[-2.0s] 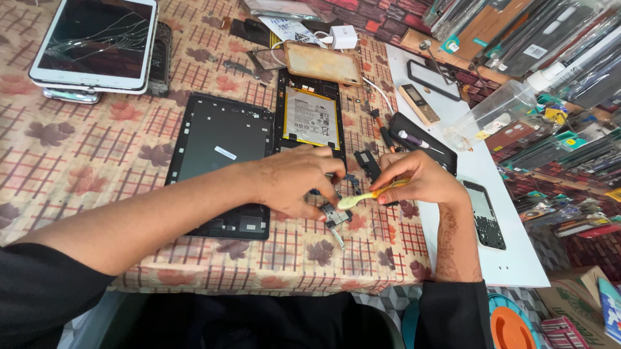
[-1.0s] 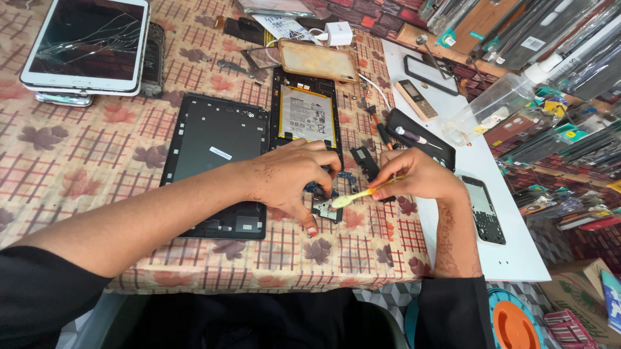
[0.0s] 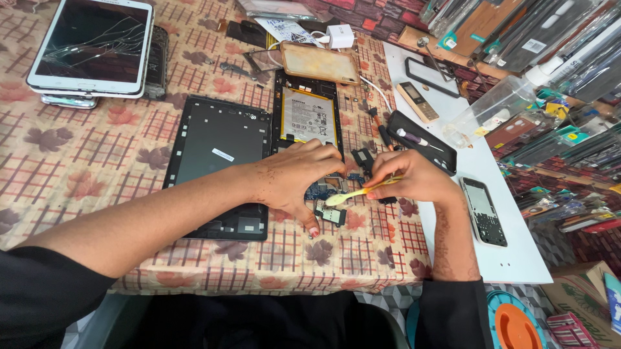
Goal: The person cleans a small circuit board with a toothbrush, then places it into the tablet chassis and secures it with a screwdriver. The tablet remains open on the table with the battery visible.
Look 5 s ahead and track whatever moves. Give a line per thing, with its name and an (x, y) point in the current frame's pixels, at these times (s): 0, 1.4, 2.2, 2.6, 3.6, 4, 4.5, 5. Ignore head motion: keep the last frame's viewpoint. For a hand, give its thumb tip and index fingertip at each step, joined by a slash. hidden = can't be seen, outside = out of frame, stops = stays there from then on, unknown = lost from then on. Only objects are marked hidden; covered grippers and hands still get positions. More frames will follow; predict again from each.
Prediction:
yellow toothbrush: (363, 191) (351, 197) (394, 190) (401, 179) (360, 203) (357, 199) (355, 205) (347, 206)
small black and silver circuit board: (331, 214) (332, 216) (330, 214) (328, 221) (324, 239) (319, 218) stops
left hand: (306, 235)/(340, 174) (301, 241)/(328, 204) (300, 246)/(331, 210) (331, 212)/(329, 203) (295, 249)/(321, 224) (307, 209)/(326, 197) (302, 215)/(314, 202) (302, 215)/(306, 203)
right hand: (371, 199)/(366, 190) (362, 207)/(355, 192) (399, 200)/(392, 183) (408, 188)/(398, 174) (369, 210)/(361, 196) (364, 207)/(358, 193) (365, 212)/(355, 198) (356, 213)/(347, 201)

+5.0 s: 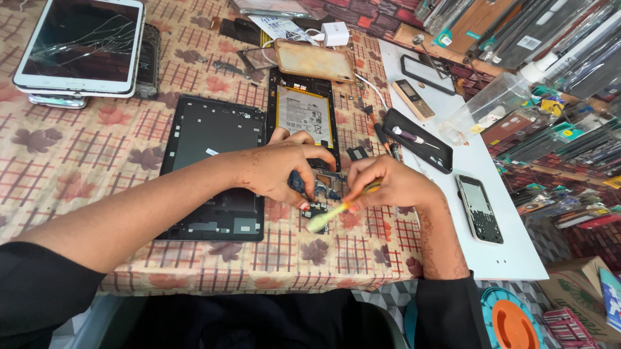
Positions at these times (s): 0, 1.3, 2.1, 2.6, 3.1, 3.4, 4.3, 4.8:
yellow toothbrush: (344, 206) (342, 198) (376, 195) (363, 160) (365, 162) (418, 111) (395, 122) (399, 117)
small black and silver circuit board: (315, 213) (319, 227) (314, 222) (318, 192) (292, 130) hidden hidden (302, 178)
blue motherboard: (325, 183) (325, 183) (325, 183) (338, 185) (331, 183) (372, 113) (367, 137) (366, 136)
open tablet chassis with battery: (303, 114) (303, 114) (303, 114) (303, 114) (303, 114) (303, 114) (306, 118) (312, 152)
left hand: (299, 215)/(303, 203) (304, 249)/(305, 199) (308, 246)/(300, 205) (327, 191)/(324, 186) (301, 105)/(295, 117) (301, 106)/(294, 100) (302, 162)/(307, 157) (304, 192)/(320, 194)
right hand: (353, 213)/(344, 200) (352, 205)/(345, 192) (381, 203)/(375, 193) (355, 198)/(352, 170) (362, 189)/(357, 176) (392, 136)/(394, 133) (386, 144)/(397, 145) (400, 136)/(400, 133)

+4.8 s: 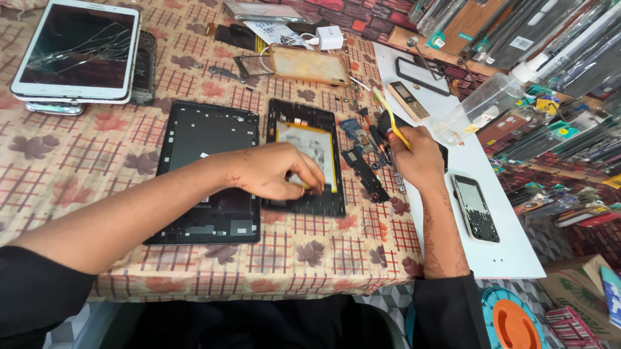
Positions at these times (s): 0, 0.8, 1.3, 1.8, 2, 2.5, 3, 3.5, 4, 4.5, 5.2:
yellow toothbrush: (391, 118) (348, 135) (332, 139) (326, 137) (327, 134) (321, 133) (319, 146) (314, 138) (320, 135) (324, 134) (332, 131)
small black and silver circuit board: (296, 180) (224, 103) hidden hidden hidden hidden hidden hidden hidden hidden hidden
open tablet chassis with battery: (305, 155) (305, 190) (305, 190) (305, 191) (304, 190) (303, 191) (304, 191) (304, 183) (303, 181) (303, 184) (306, 185)
black tablet back cover: (208, 169) (203, 175) (205, 177) (209, 180) stops
left hand: (298, 195)/(315, 196) (231, 119)/(232, 96) (237, 115)/(234, 107) (242, 116)/(238, 110) (242, 117)/(238, 112) (240, 116)/(237, 109) (241, 116)/(238, 109) (237, 114)/(235, 108) (237, 115)/(234, 108) (237, 115)/(236, 104) (270, 140)/(281, 136)
right hand: (393, 137)/(393, 134) (348, 157)/(352, 135) (329, 169)/(336, 135) (326, 169)/(331, 135) (324, 165)/(331, 127) (324, 166)/(331, 128) (324, 165)/(326, 141) (321, 155)/(321, 133) (321, 150)/(323, 132) (321, 151)/(323, 132) (343, 133)/(342, 127)

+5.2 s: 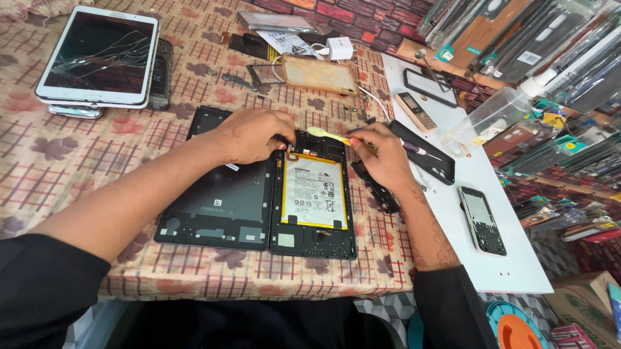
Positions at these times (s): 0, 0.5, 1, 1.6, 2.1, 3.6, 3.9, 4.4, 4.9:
yellow toothbrush: (342, 140) (346, 144) (371, 155) (376, 159) (377, 158) (366, 146) (374, 148) (370, 154) (358, 152)
left hand: (282, 147)/(292, 144) (290, 160)/(307, 162) (284, 158)/(294, 175) (287, 165)/(282, 174) (284, 165)/(280, 176) stops
right hand: (353, 142)/(351, 136) (357, 146)/(358, 143) (374, 157)/(380, 156) (379, 161)/(385, 157) (378, 162)/(383, 158) (370, 145)/(376, 140) (379, 148)/(384, 143) (374, 156)/(380, 151) (362, 156)/(364, 147)

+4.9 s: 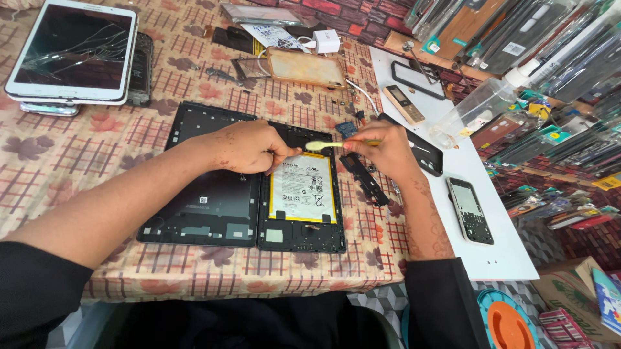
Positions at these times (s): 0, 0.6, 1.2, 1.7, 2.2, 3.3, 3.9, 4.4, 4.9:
yellow toothbrush: (344, 144) (344, 132) (353, 135) (359, 135) (347, 136) (368, 139) (347, 135) (343, 132) (335, 138)
right hand: (348, 148)/(350, 139) (346, 136)/(348, 129) (353, 138)/(354, 130) (362, 137)/(362, 129) (348, 140)/(351, 132) (370, 144)/(373, 135) (348, 139)/(350, 130) (346, 137)/(349, 129) (338, 142)/(341, 138)

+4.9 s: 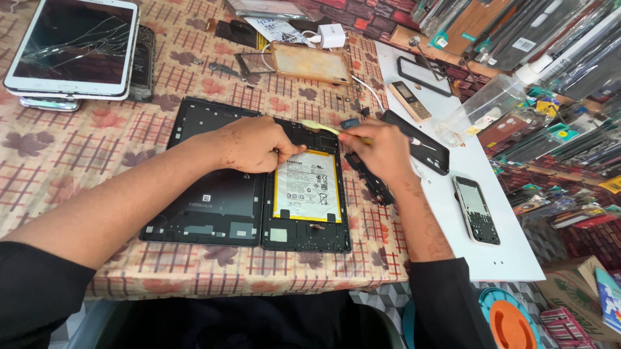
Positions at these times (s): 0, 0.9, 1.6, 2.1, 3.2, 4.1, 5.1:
yellow toothbrush: (341, 134) (316, 130) (330, 128) (320, 122) (301, 118) (307, 132) (312, 127)
left hand: (270, 158)/(266, 165) (271, 157)/(267, 166) (276, 156)/(266, 166) (287, 182)/(282, 180) (224, 112)/(238, 103) (219, 107)/(237, 102) (219, 107)/(237, 103)
right hand: (343, 138)/(346, 134) (321, 134)/(323, 128) (332, 131)/(334, 126) (323, 126)/(326, 120) (306, 122)/(309, 117) (310, 137)/(309, 130) (317, 130)/(320, 124)

